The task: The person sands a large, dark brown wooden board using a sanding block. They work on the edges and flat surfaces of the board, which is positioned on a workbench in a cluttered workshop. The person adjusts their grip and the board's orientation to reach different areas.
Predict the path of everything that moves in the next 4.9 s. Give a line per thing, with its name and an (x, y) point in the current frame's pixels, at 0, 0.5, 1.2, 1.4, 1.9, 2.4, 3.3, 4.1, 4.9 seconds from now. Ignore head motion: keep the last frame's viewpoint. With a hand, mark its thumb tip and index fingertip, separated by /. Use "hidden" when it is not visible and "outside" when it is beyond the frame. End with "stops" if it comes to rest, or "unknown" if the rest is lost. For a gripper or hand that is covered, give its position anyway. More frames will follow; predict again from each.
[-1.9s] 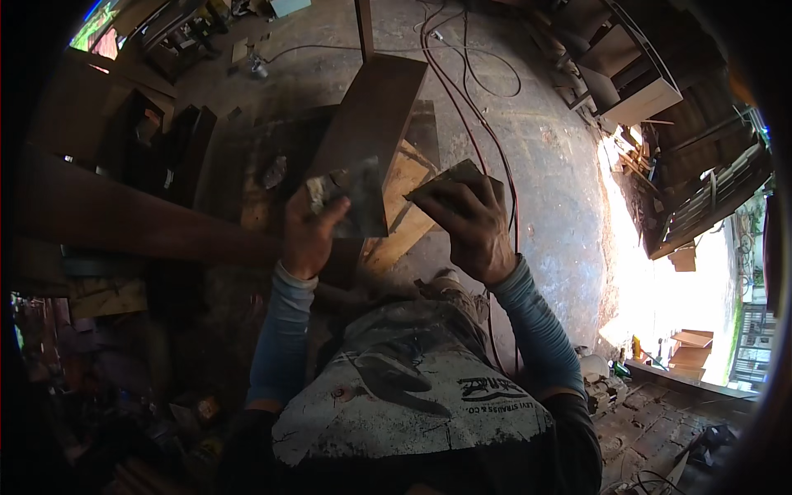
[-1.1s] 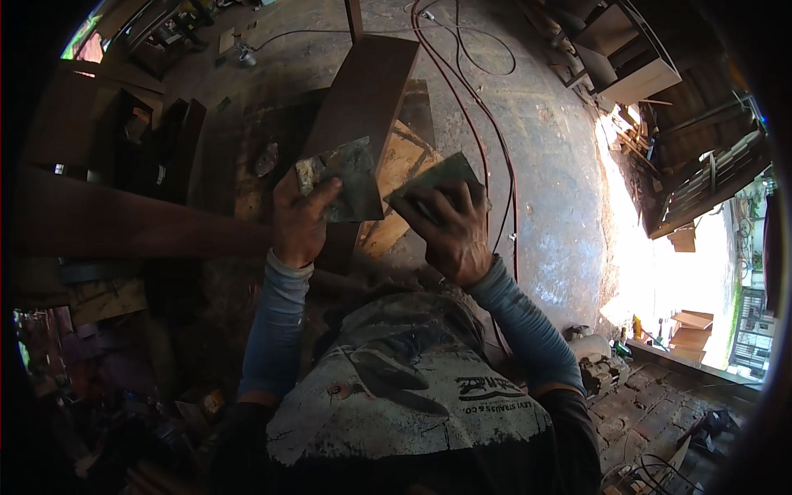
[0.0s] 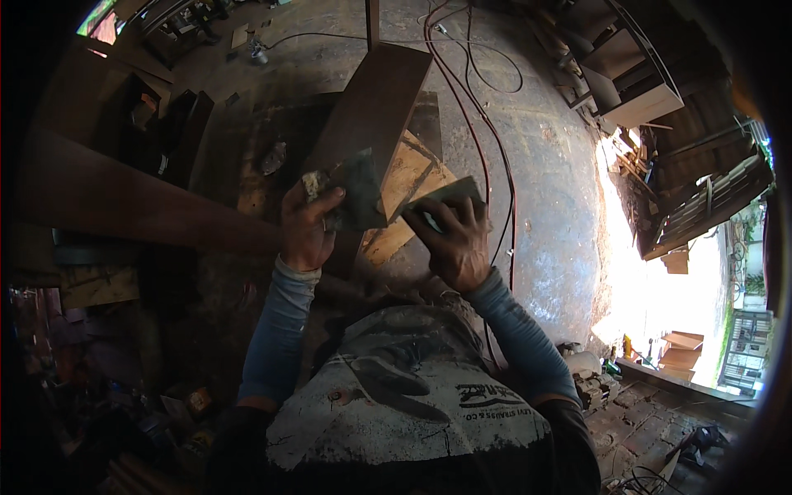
putty-smeared metal scraper with crusted grip: (346, 192) (354, 188) (345, 176) (294, 178) (340, 328) (341, 370) (279, 263) (262, 290) (268, 296)
dark rectangular metal scraper: (447, 204) (438, 203) (407, 216) (407, 242) (393, 196) (387, 186) (357, 231) (333, 236) (367, 284)
left hand: (344, 196)/(348, 177) (351, 193)/(354, 175) (337, 191)/(343, 172) (289, 195)/(294, 176) (332, 328)/(315, 317) (336, 377)/(323, 373) (278, 268)/(266, 251) (266, 291)/(249, 276) (279, 307)/(264, 302)
right hand: (434, 239)/(410, 210) (429, 235)/(400, 204) (426, 236)/(414, 211) (408, 252)/(395, 226) (378, 211)/(367, 198) (368, 199)/(361, 187) (367, 265)/(329, 247) (356, 267)/(308, 275) (381, 279)/(346, 275)

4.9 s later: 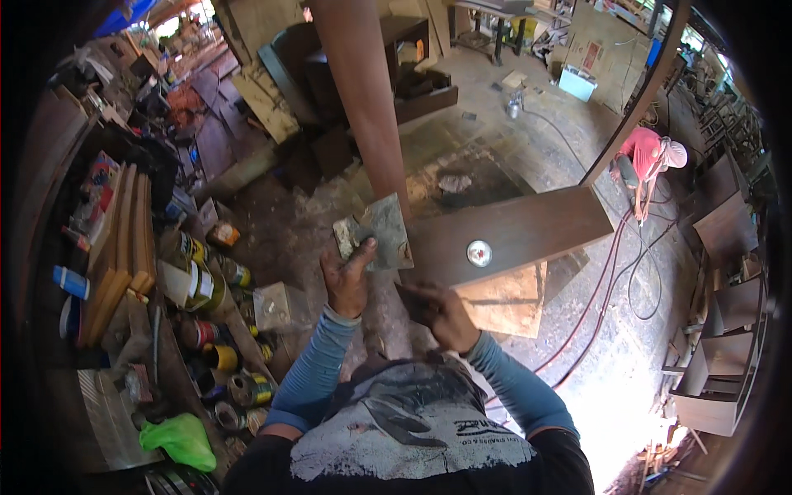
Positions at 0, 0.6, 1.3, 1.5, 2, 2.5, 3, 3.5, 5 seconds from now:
putty-smeared metal scraper with crusted grip: (376, 235) (379, 233) (377, 256) (368, 261) (367, 260) (363, 252) (315, 103) (310, 104) (299, 99)
dark rectangular metal scraper: (421, 301) (436, 293) (441, 272) (445, 277) (431, 283) (434, 281) (372, 206) (357, 191) (364, 172)
left hand: (374, 246)/(370, 235) (378, 239)/(372, 228) (375, 259)/(373, 243) (368, 258)/(368, 245) (366, 263)/(358, 249) (359, 261)/(360, 243) (295, 114)/(299, 97) (290, 102)/(305, 86) (288, 108)/(292, 91)
right hand: (430, 308)/(418, 283) (430, 307)/(411, 283) (438, 302)/(418, 275) (437, 307)/(419, 282) (421, 316)/(400, 294) (434, 295)/(422, 274) (372, 218)/(375, 193) (349, 202)/(355, 181) (352, 185)/(354, 153)

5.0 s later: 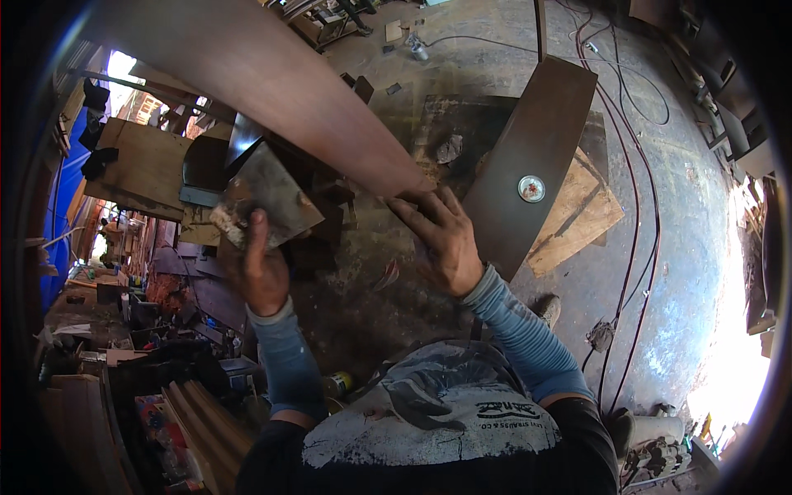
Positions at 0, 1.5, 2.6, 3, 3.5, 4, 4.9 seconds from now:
putty-smeared metal scraper with crusted grip: (267, 198) (241, 54) (252, 65) (255, 60) (264, 64) (261, 65) (258, 61)
dark rectangular metal scraper: (418, 210) (347, 161) (499, 70) hidden hidden hidden (527, 61)
left hand: (265, 218)/(250, 195) (225, 77)/(218, 48) (243, 80)/(235, 62) (246, 78)/(235, 58) (255, 80)/(252, 64) (259, 81)/(251, 60) (249, 73)/(243, 58)
right hand: (415, 234)/(389, 200) (354, 189)/(340, 141) (487, 64)/(442, 0) unknown

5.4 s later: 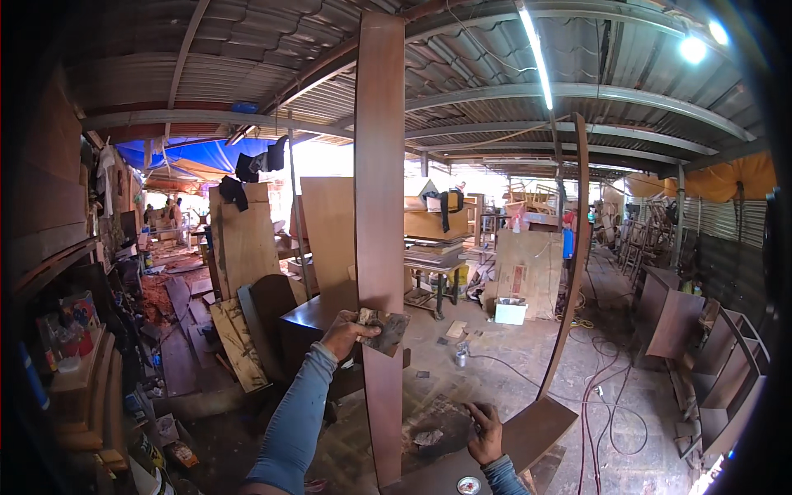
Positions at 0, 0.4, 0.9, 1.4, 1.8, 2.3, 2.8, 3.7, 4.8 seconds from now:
putty-smeared metal scraper with crusted grip: (382, 330) (390, 337) (396, 346) (392, 345) (392, 342) (382, 342) (384, 347) (383, 349) (390, 355)
dark rectangular metal scraper: (479, 420) (494, 156) (456, 41) (464, 41) (402, 42) (399, 40) (433, 32) (402, 24) (523, 440)
left hand: (378, 331)/(380, 321) (384, 340)/(387, 335) (389, 350)/(392, 345) (384, 347)/(389, 342) (384, 345)/(390, 341) (380, 343)/(387, 341) (378, 349)/(384, 348) (380, 353)/(383, 348) (392, 362)/(397, 356)
right hand: (479, 425)/(473, 398) (470, 170)/(435, 116) (399, 35)/(391, 17) (413, 32)/(403, 11) (396, 40)/(382, 20) (397, 40)/(386, 24) (411, 37)/(402, 26) (396, 22)/(400, 17) (517, 441)/(526, 428)

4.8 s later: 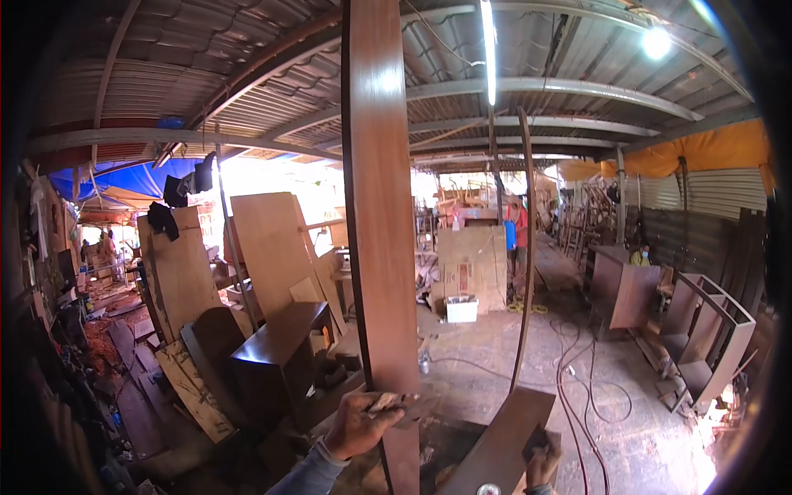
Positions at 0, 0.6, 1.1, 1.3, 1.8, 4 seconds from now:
putty-smeared metal scraper with crusted grip: (394, 406) (352, 468) (317, 471) (373, 490) (403, 451) (406, 428)
dark rectangular metal scraper: (543, 445) outside outside (437, 429) (429, 214) (399, 218)
left hand: (398, 414)/(401, 405) (348, 472)/(352, 463) (315, 479)/(322, 470) (359, 486)/(366, 476) (395, 456)/(395, 448) (399, 435)/(402, 427)
right hand: (538, 448)/(542, 433) outside outside/(433, 488) (419, 445)/(412, 417) (381, 245)/(363, 199) (423, 180)/(421, 186)

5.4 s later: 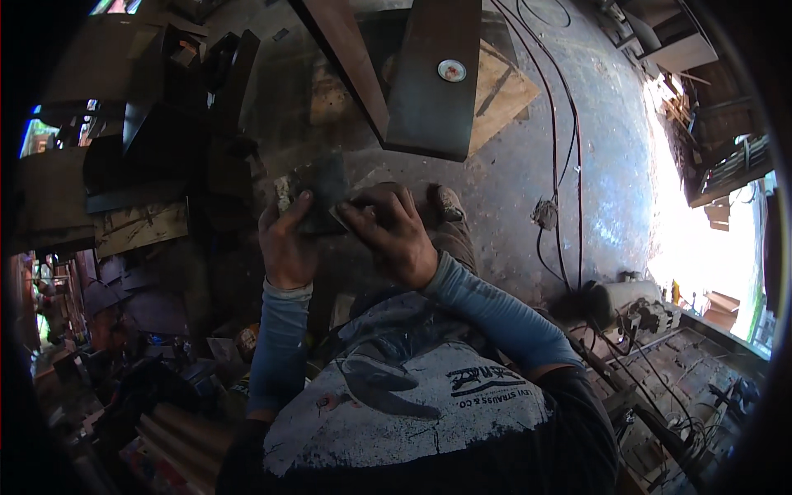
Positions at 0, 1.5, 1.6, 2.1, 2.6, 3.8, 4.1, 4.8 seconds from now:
putty-smeared metal scraper with crusted grip: (313, 194) (278, 108) hidden hidden hidden hidden hidden (338, 187)
dark rectangular metal scraper: (369, 205) (418, 206) (421, 188) (415, 137) (416, 137) (409, 141) (409, 143) (384, 203)
left hand: (307, 205)/(301, 185) (267, 117)/(281, 104) (284, 98)/(299, 88) (335, 79)/(347, 77) (342, 67)/(342, 68) (340, 82)/(346, 80) (340, 81)/(350, 78) (320, 183)/(321, 180)
right hand: (373, 245)/(345, 212) (421, 205)/(424, 198) (422, 187)/(425, 185) (397, 140)/(397, 131) (401, 133)/(402, 130) (393, 137)/(394, 138) (391, 144)/(391, 142) (388, 219)/(382, 191)

